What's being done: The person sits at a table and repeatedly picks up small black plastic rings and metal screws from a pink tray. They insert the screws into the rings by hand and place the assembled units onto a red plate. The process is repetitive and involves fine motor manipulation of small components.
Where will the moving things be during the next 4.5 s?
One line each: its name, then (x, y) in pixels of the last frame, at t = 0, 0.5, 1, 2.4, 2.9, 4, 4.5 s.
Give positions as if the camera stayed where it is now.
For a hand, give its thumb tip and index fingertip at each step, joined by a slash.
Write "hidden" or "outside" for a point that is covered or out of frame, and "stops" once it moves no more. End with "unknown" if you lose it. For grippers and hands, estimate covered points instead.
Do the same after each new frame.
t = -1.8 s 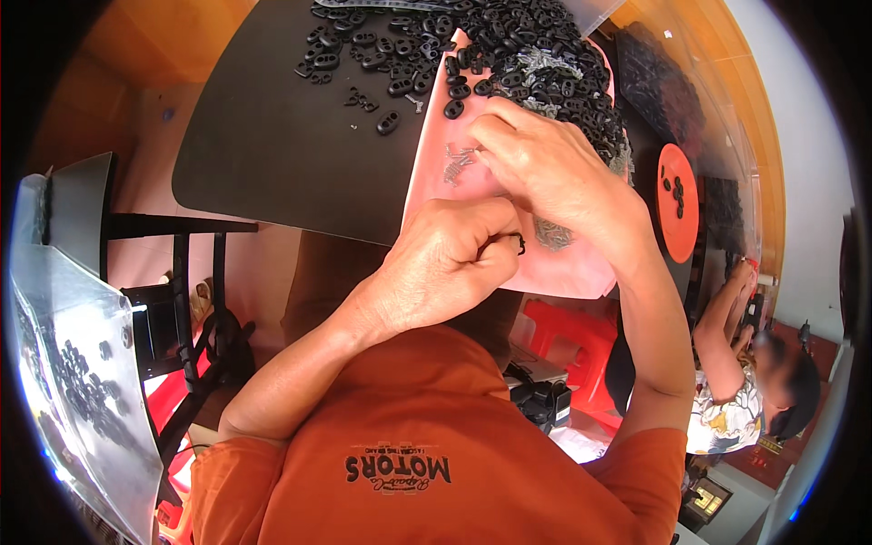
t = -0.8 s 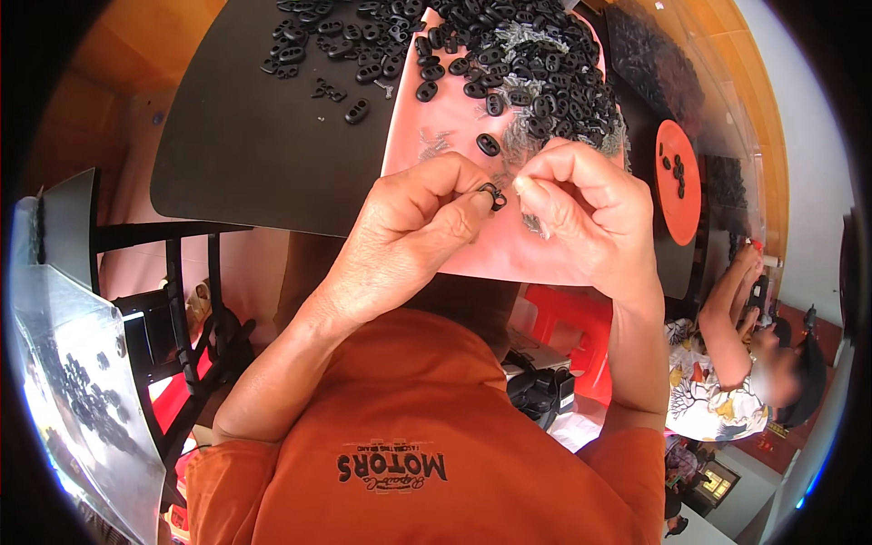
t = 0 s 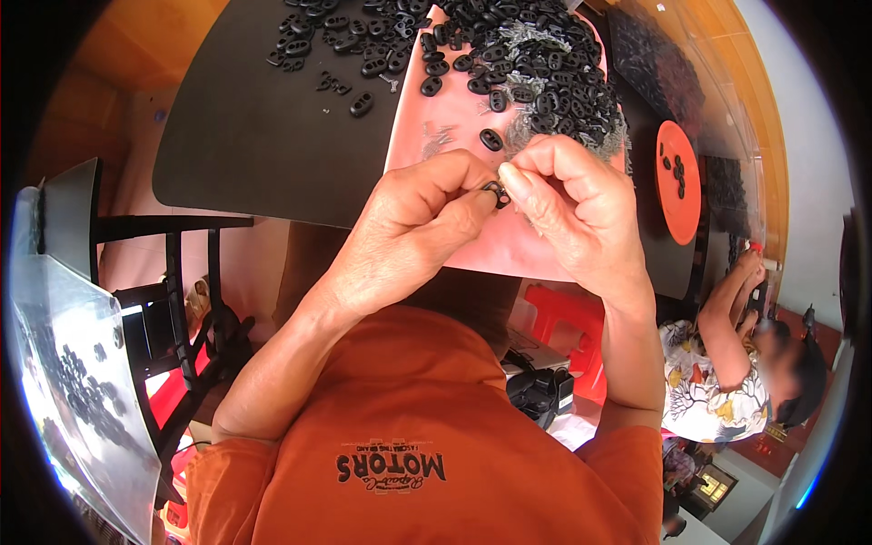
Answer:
black plastic two-ring insert: (496, 193) (499, 195) (505, 205) (507, 220) stops
small metal spring: (501, 188) hidden hidden hidden hidden hidden (517, 217)
black oval plastic shell: (431, 86) (431, 86) (431, 86) (436, 93) (440, 108) (445, 98) (455, 97)
left hand: (487, 199)/(485, 216) (487, 198)/(482, 216) (498, 207)/(498, 218) (488, 220)/(487, 228) (480, 228)/(489, 226) (487, 224)/(488, 231) (486, 221)/(491, 231)
right hand: (505, 179)/(519, 182) (508, 186)/(520, 189) (516, 198)/(532, 191) (466, 91)/(472, 89) (465, 109)/(464, 100) (464, 107)/(469, 90) (464, 97)/(471, 83)

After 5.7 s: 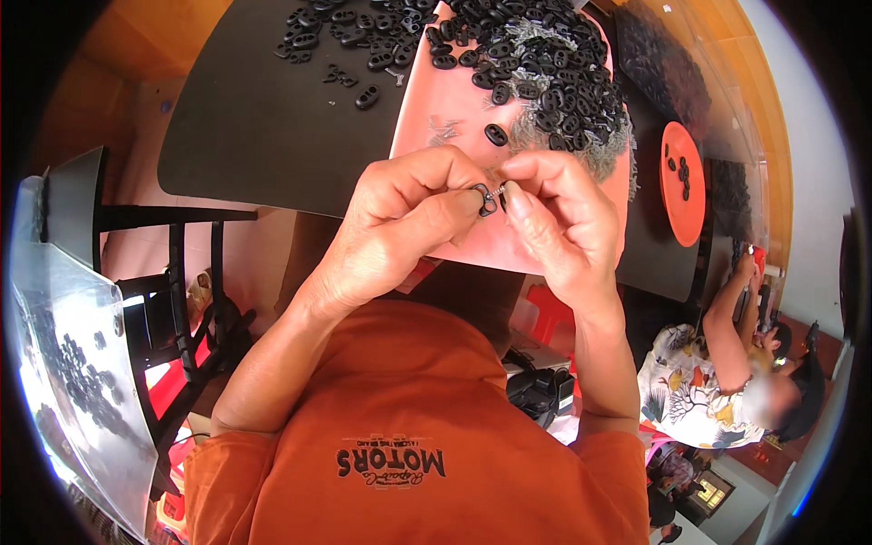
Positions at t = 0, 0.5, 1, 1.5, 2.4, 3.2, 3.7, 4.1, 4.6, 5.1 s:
black plastic two-ring insert: (484, 200) (486, 201) (484, 200) (484, 197) (502, 214) (498, 209) (501, 209) (501, 210) (497, 208) (493, 209)
black oval plastic shell: (503, 198) (496, 203) (502, 199) (511, 197) (526, 195) (505, 202) stops
left hand: (465, 196)/(473, 210) (472, 195)/(473, 213) (472, 195)/(470, 212) (468, 192)/(471, 208) (488, 216)/(487, 226) (492, 210)/(488, 220) (486, 207)/(490, 215) (488, 207)/(491, 219) (485, 208)/(481, 227) (482, 199)/(474, 226)
right hand: (507, 202)/(500, 176) (498, 202)/(493, 179) (497, 215)/(495, 174) (528, 198)/(521, 192) (530, 184)/(537, 203) (509, 192)/(514, 207) (508, 188)/(518, 208) (509, 194)/(517, 213) (506, 189)/(511, 212) (506, 185)/(509, 211)

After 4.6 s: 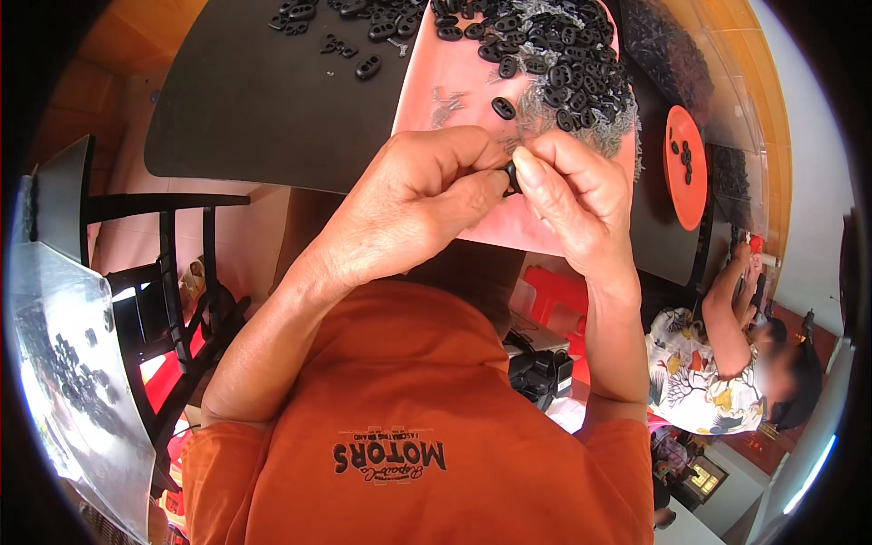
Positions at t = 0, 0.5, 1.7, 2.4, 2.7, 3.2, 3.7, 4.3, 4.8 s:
black plastic two-ring insert: (508, 183) (505, 183) (507, 184) (508, 188) (508, 190) (509, 193) (600, 171) hidden hidden
black oval plastic shell: (514, 176) (515, 173) (516, 185) (515, 189) (515, 191) (515, 193) (601, 172) hidden hidden
black oval plastic shell: (503, 108) (503, 108) (503, 108) (503, 108) (503, 108) (503, 108) (503, 108) (503, 108) (522, 90)
left hand: (496, 182)/(491, 202) (494, 172)/(485, 200) (491, 172)/(500, 201) (492, 189)/(491, 212) (491, 189)/(481, 207) (490, 180)/(498, 208) (493, 192)/(477, 225) (492, 200)/(476, 230) (489, 200)/(465, 224)
right hand: (518, 163)/(522, 187) (519, 158)/(520, 186) (483, 208)/(525, 166) (481, 211)/(523, 188) (498, 211)/(517, 186) (483, 226)/(528, 177) (610, 183)/(617, 181) (600, 117)/(597, 100) (533, 110)/(535, 103)

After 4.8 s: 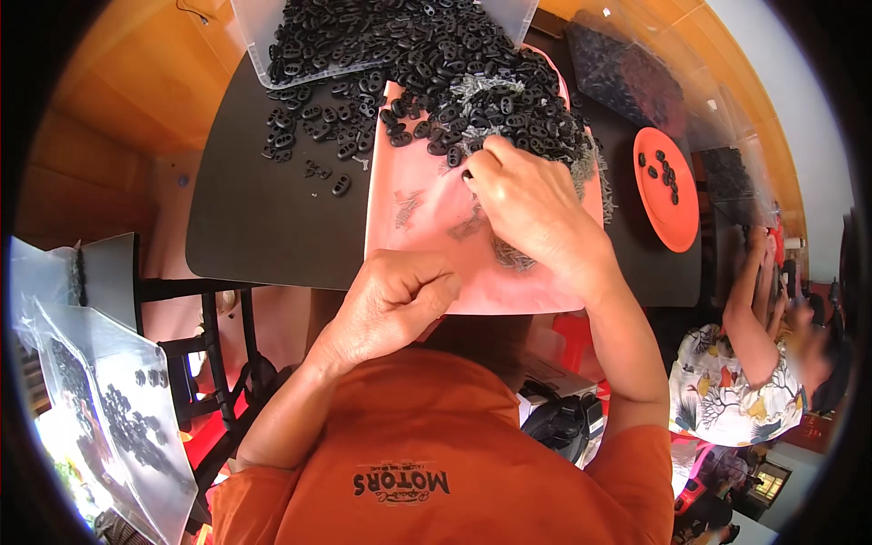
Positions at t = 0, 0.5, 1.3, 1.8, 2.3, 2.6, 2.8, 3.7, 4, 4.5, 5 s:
black oval plastic shell: (467, 174) (425, 166) (387, 175) stops
black plastic two-ring insert: hidden hidden hidden hidden hidden hidden (446, 203) (437, 265) (448, 270) (457, 272) (461, 277)
left hand: (450, 279)/(434, 302) (450, 282)/(442, 300) (451, 293)/(437, 300) (453, 288)/(438, 299) (452, 284)/(440, 296) (452, 278)/(439, 300) (446, 261)/(449, 268) (436, 275)/(453, 271) (436, 279)/(440, 281) (439, 282)/(433, 290) (441, 281)/(435, 294)
right hand: (486, 187)/(486, 180) (451, 164)/(448, 148) (477, 172)/(473, 157) (473, 154)/(472, 150) (433, 142)/(442, 133) (435, 146)/(445, 138) (462, 206)/(465, 199) (449, 264)/(462, 243) (467, 233)/(471, 221) (474, 188)/(483, 180) (477, 174)/(469, 166)

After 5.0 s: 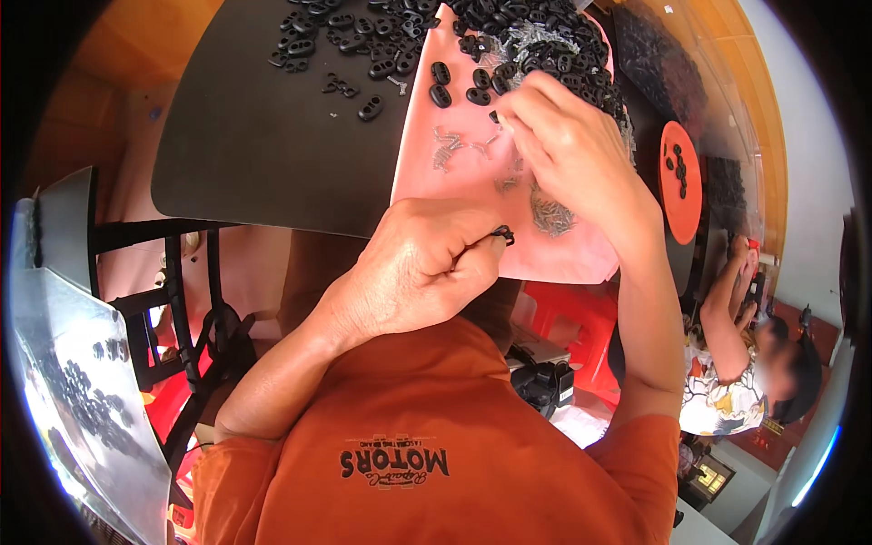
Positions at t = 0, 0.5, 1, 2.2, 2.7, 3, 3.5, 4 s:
black plastic two-ring insert: (503, 236) (506, 232) (486, 201) (471, 189) (500, 213) (502, 218) (500, 215) (496, 213)
small metal spring: hidden hidden hidden (493, 196) (517, 202) (506, 200) (511, 211) (505, 206)
left hand: (479, 238)/(469, 251) (483, 232)/(471, 250) (475, 212)/(489, 222) (461, 190)/(480, 212) (496, 217)/(486, 237) (490, 225)/(486, 235) stops
right hand: (524, 125)/(518, 114) (501, 130)/(519, 128) (525, 197)/(538, 185) (510, 192)/(520, 190) (523, 194)/(531, 194) (512, 203)/(520, 202) (516, 203)/(526, 202) (508, 200)/(518, 203)

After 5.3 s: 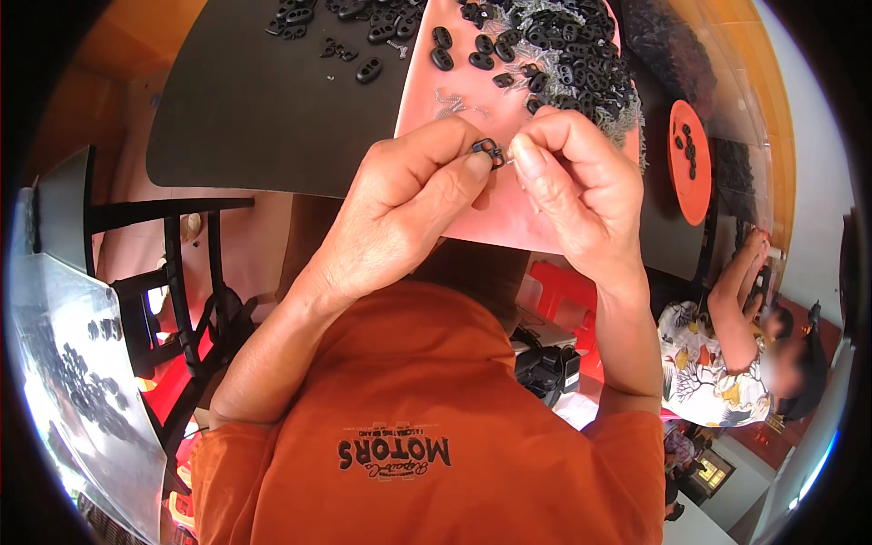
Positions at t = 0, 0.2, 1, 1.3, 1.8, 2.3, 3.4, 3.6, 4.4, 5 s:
black oval plastic shell: (441, 59) (441, 59) (441, 59) (441, 59) (441, 59) (441, 59) (441, 59) (441, 59) (441, 59) (477, 78)
black plastic two-ring insert: (488, 153) (494, 160) (506, 172) (505, 169) (505, 171) (508, 174) (505, 183) (502, 186) (511, 203) (517, 203)
small metal spring: (507, 161) (514, 161) (516, 162) (513, 157) (521, 168) (519, 164) (516, 177) hidden hidden hidden
left hand: (480, 163)/(475, 194) (484, 163)/(486, 192) (498, 176)/(499, 201) (494, 176)/(484, 203) (500, 177)/(496, 201) (502, 181)/(491, 208) (497, 188)/(491, 216) (489, 198)/(487, 211) (489, 204)/(473, 224) (489, 207)/(472, 218)
right hand: (517, 152)/(524, 161) (524, 153)/(531, 162) (525, 156)/(528, 165) (523, 155)/(527, 167) (534, 160)/(529, 167) (533, 159)/(530, 171) (523, 175)/(535, 172) (512, 175)/(531, 173) (518, 122)/(521, 120) (505, 95)/(509, 83)

